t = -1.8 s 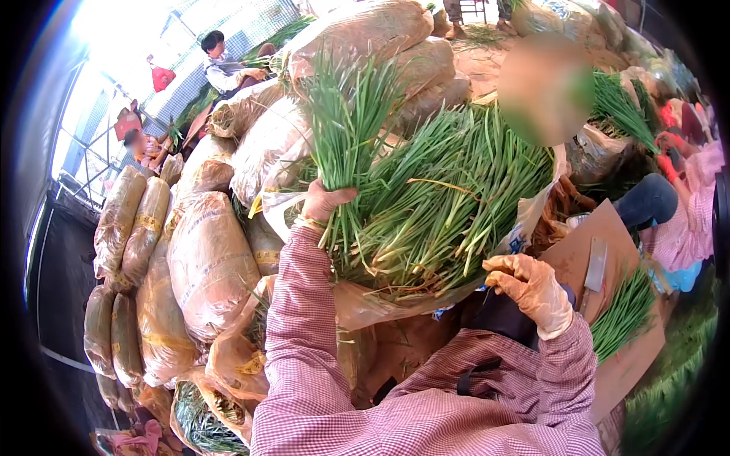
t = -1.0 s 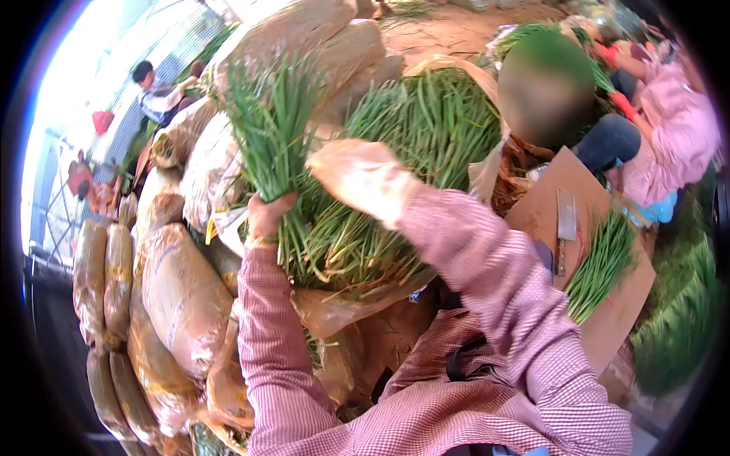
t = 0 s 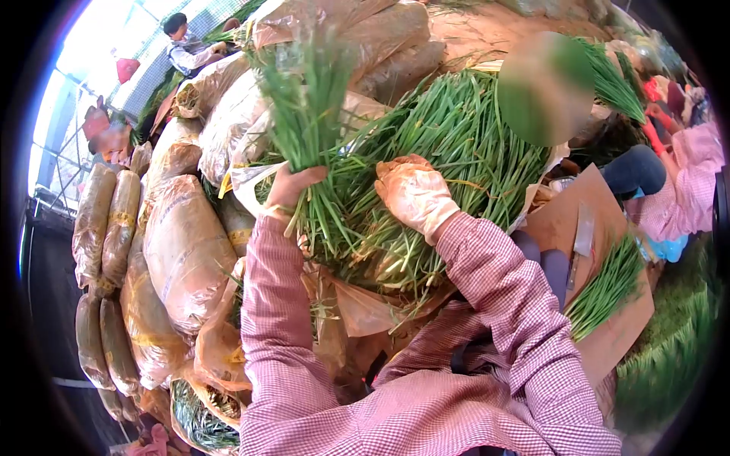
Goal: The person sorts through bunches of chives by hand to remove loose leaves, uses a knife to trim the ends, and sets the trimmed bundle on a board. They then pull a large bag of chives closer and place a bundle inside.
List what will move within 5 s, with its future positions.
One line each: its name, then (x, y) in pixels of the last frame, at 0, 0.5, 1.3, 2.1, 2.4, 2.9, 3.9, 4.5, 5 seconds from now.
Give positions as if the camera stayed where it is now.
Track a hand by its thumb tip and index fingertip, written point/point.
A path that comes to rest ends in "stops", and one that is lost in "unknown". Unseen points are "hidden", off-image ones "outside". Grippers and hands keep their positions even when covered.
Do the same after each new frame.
bunch of long leafy green chives: (308, 148) (307, 133) (399, 117) (457, 145) (475, 203) (477, 217) (458, 151) (474, 145) (377, 55)
left hand: (322, 171)/(322, 159) (325, 171)/(320, 154) (351, 200)/(314, 161) (378, 151)/(392, 140) (382, 153)/(392, 141) (338, 144)/(340, 136) (436, 196)/(416, 152) (374, 182)/(374, 156) (403, 192)/(417, 188)
right hand: (382, 183)/(385, 168) (353, 157)/(371, 133) (377, 122)/(373, 114) (424, 162)/(399, 138) (457, 207)/(439, 184) (463, 218)/(458, 193) (438, 168)/(428, 142) (429, 156)/(422, 133) (303, 168)/(302, 76)

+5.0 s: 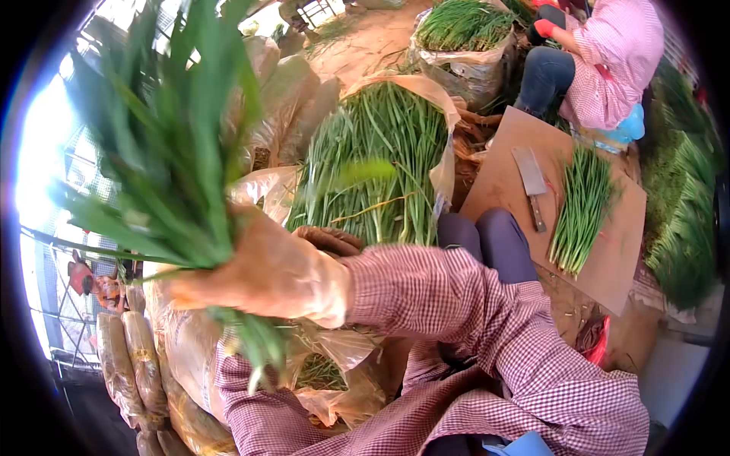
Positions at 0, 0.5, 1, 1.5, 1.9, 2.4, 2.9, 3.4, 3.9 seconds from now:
bunch of long leafy green chives: (194, 205) (332, 120) (509, 65) (590, 80) (508, 111) (529, 117) (475, 137) (466, 136) (472, 144)

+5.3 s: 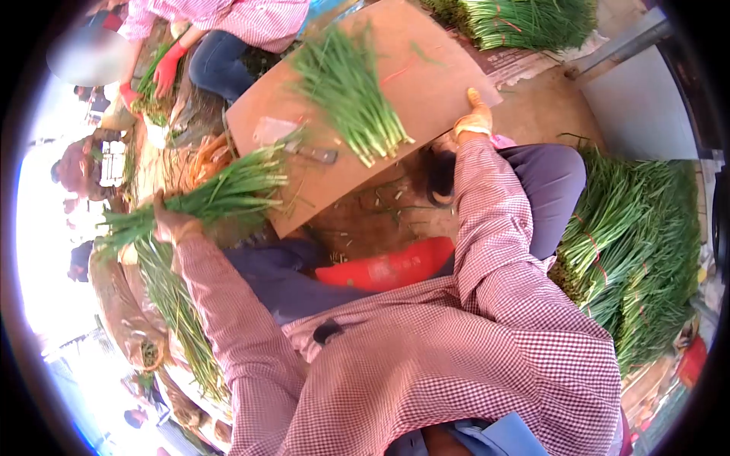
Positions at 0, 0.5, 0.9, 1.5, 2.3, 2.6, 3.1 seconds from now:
bunch of long leafy green chives: (196, 205) (184, 199) (163, 203) (163, 205) (154, 223) (179, 197) (211, 199)
left hand: (158, 191)/(163, 194) (155, 179)/(156, 182) (142, 186)/(141, 191) (147, 189)/(148, 186) (134, 206)/(139, 202) (168, 174)/(166, 159) (162, 182)/(168, 173)
right hand: (474, 86)/(461, 92) (476, 109)/(460, 105) (325, 198)/(321, 199) (287, 203)/(284, 195) (212, 216)/(190, 157) (204, 219)/(206, 204) (342, 232)/(332, 226)

